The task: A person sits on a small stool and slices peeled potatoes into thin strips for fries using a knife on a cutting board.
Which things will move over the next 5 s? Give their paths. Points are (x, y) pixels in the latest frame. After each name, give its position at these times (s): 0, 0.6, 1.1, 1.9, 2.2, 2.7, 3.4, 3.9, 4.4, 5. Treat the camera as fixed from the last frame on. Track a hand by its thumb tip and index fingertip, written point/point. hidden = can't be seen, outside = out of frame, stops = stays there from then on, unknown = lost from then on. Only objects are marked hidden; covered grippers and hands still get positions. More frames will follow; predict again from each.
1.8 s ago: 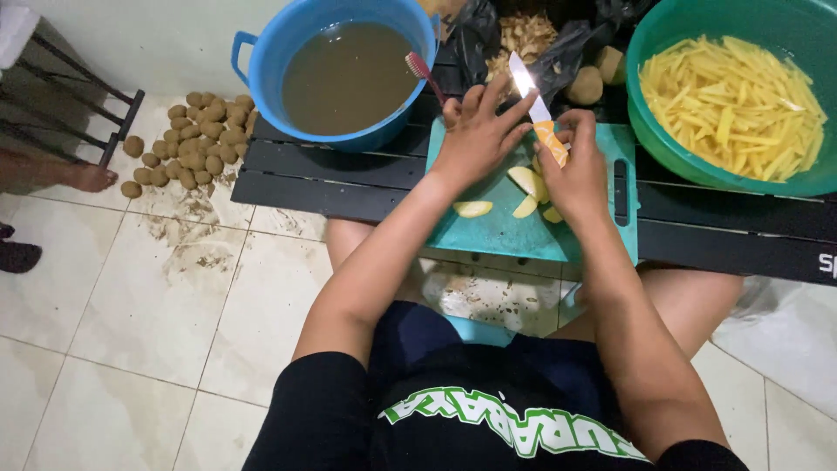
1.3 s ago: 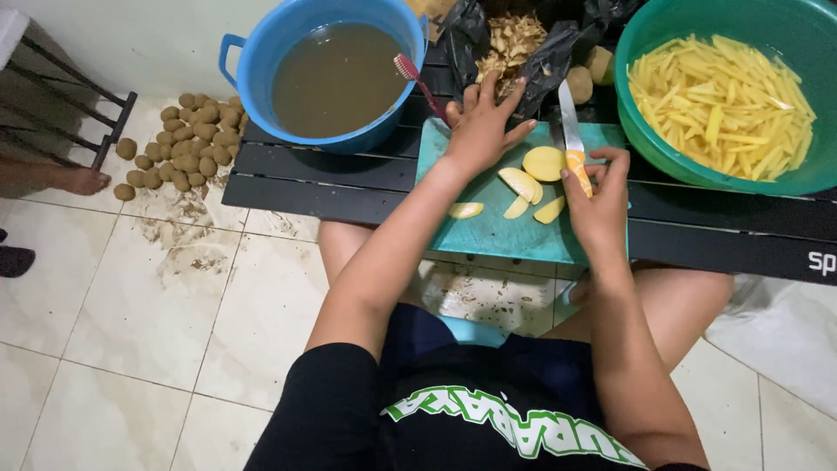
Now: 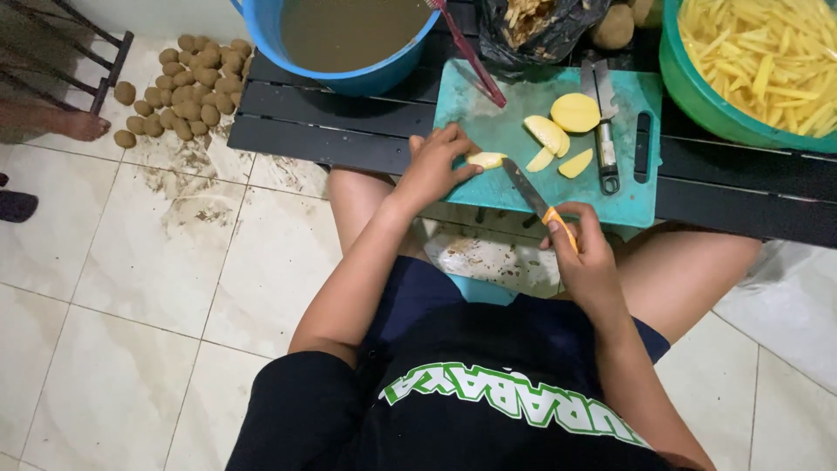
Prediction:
orange-handled knife: (543, 209) (548, 212) (545, 207) (507, 202) (522, 192) (527, 189) (525, 193) (517, 208) (509, 199) (513, 199)
peeled potato wedge: (485, 160) (486, 160) (478, 159) (472, 167) (474, 166) (476, 161) (476, 169) stops
left hand: (482, 171)/(477, 160) (485, 169)/(477, 161) (483, 175)/(470, 160) (484, 179)/(463, 179) (483, 182)/(464, 177) (479, 170)/(472, 151) (484, 180)/(478, 165) (482, 176)/(482, 164) (480, 176)/(476, 162) (482, 178)/(475, 165)
right hand: (556, 224)/(554, 209) (561, 227)/(559, 215) (555, 222)/(554, 207) (513, 220)/(512, 204) (523, 212)/(528, 194) (537, 215)/(538, 197) (532, 217)/(532, 200) (524, 224)/(524, 207) (516, 214)/(515, 198) (518, 216)/(517, 199)

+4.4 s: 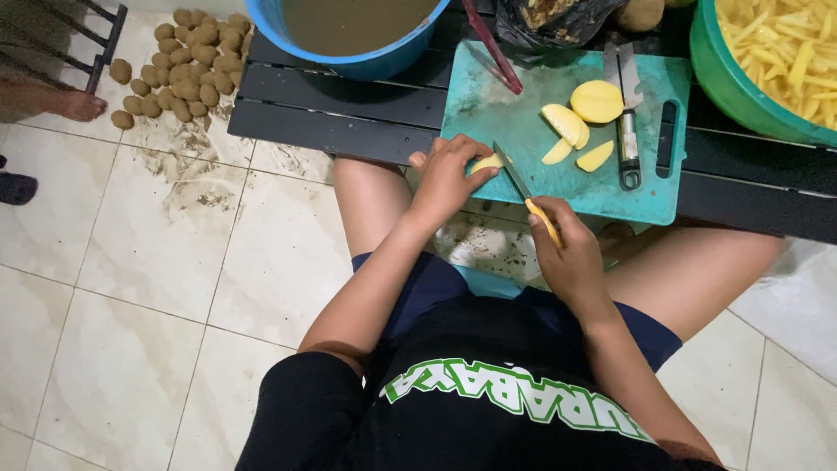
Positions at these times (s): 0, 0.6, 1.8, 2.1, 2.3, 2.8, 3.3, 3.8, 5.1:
orange-handled knife: (526, 198) (529, 196) (574, 195) (583, 200) (582, 203) (601, 198) (643, 147) (636, 132) (566, 98)
left hand: (494, 170)/(490, 155) (496, 173)/(489, 159) (499, 173)/(491, 152) (519, 164)/(522, 149) (533, 154)/(532, 148) (531, 150)/(528, 150) (551, 7)/(543, 18) (512, 32)/(546, 18) (485, 69)/(495, 70)
right hand: (533, 214)/(531, 196) (535, 215)/(534, 197) (571, 222)/(577, 207) (592, 220)/(592, 203) (595, 222)/(591, 207) (614, 221)/(611, 206) (649, 174)/(651, 160) (640, 157)/(641, 142) (567, 129)/(573, 113)

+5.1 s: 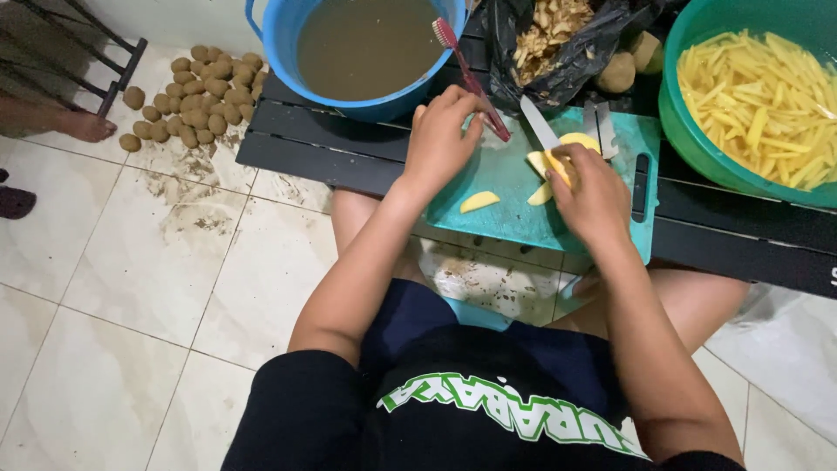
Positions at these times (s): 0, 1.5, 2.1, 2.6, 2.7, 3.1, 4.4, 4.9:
orange-handled knife: (549, 143) (512, 196) (503, 192) (536, 233) (541, 235) (505, 198) (501, 199) (501, 206)
peeled potato wedge: (479, 201) (483, 189) stops
left hand: (478, 114)/(487, 115) (480, 201)/(475, 190) (486, 197)/(474, 185) (485, 197)/(475, 183) (482, 195)/(476, 184) (478, 192)/(472, 190) stops
right hand: (551, 170)/(556, 156) (531, 217)/(524, 200) (513, 207)/(508, 197) (547, 247)/(541, 249) (553, 246)/(549, 242) (511, 215)/(505, 198) (508, 217)/(505, 202) (507, 222)/(507, 214)

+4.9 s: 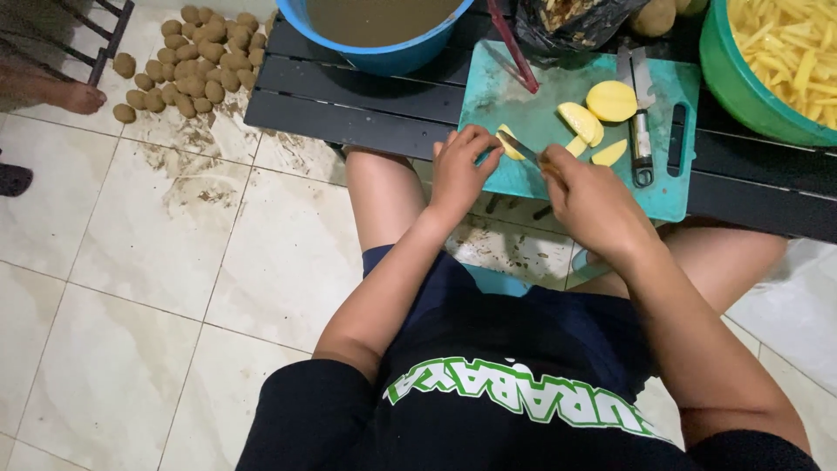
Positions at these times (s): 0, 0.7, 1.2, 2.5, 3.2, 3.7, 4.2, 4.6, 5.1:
orange-handled knife: (538, 158) (586, 167) (583, 169) (536, 176) (551, 177) (672, 62) outside outside outside
peeled potato wedge: (510, 143) (509, 141) (509, 141) (509, 141) (508, 140) outside hidden hidden hidden
left hand: (502, 147)/(498, 152) (476, 138)/(482, 137) (464, 156)/(442, 112) (446, 136)/(450, 103) (498, 144)/(497, 136) (489, 142)/(492, 142) (569, 126)/(572, 126) (812, 29)/(803, 12) outside
right hand: (545, 175)/(543, 168) (604, 175)/(599, 169) (600, 176)/(592, 170) (557, 199)/(550, 175) (573, 182)/(566, 170) (695, 82)/(698, 74) outside outside outside

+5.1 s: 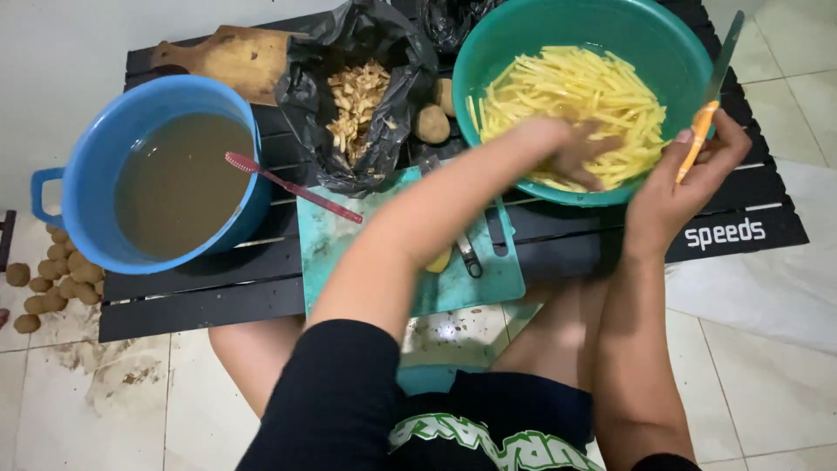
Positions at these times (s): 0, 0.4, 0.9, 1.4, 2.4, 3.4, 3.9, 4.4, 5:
orange-handled knife: (713, 96) (719, 92) (707, 98) (704, 103) (662, 133) (461, 270) (407, 306) (403, 295) (384, 307)
peeled potato slice: (405, 234) (405, 234) (405, 234) (405, 234) (405, 234) (393, 237) (365, 277) (353, 268) (350, 260)
handful of potato strips: hidden (564, 136) (631, 28) hidden hidden hidden hidden hidden hidden
left hand: (603, 190)/(620, 137) (562, 175)/(582, 106) (604, 58)/(633, 9) unknown
right hand: (695, 134)/(712, 117) (698, 130)/(716, 111) (690, 133)/(706, 114) (686, 138)/(700, 118) (648, 154)/(650, 163) (476, 297)/(480, 276) (422, 334)/(421, 311) (422, 320)/(421, 305) (399, 331)/(399, 312)

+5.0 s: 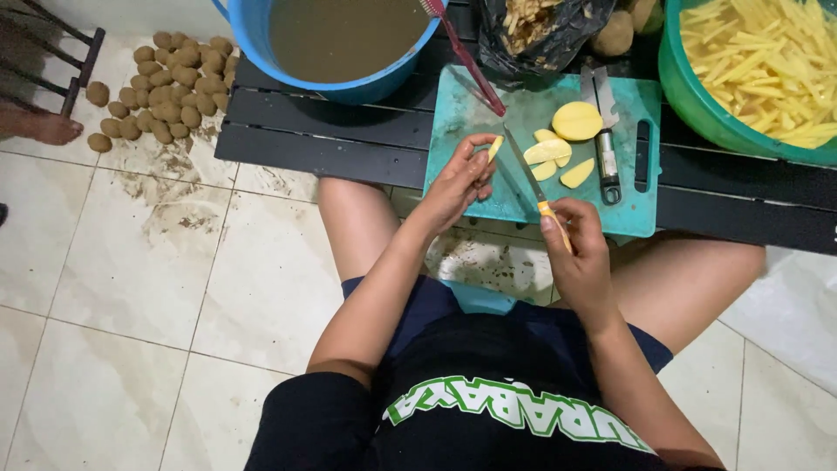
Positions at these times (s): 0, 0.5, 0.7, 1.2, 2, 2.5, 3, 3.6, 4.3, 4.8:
orange-handled knife: (539, 195) (530, 201) (526, 203) (518, 194) (516, 194) (532, 172) (563, 171) (523, 197) (514, 200) (515, 195)
peeled potato slice: (494, 148) (501, 145) (498, 145) (501, 151) (491, 155) (492, 154) (505, 164) (484, 140) stops
left hand: (484, 156)/(498, 141) (488, 156)/(504, 142) (484, 154)/(501, 144) (486, 159)/(503, 148) (479, 154)/(493, 156) (478, 155)/(500, 149) (502, 167)/(498, 156) (477, 133)/(485, 133) (484, 143)/(493, 142) (484, 146)/(490, 148)
right hand: (549, 221)/(552, 204) (533, 225)/(541, 210) (530, 226)/(537, 214) (523, 218)/(530, 204) (519, 216)/(528, 203) (538, 190)/(546, 177) (569, 195)/(574, 185) (530, 219)/(539, 205) (519, 223)/(528, 211) (520, 220)/(528, 207)

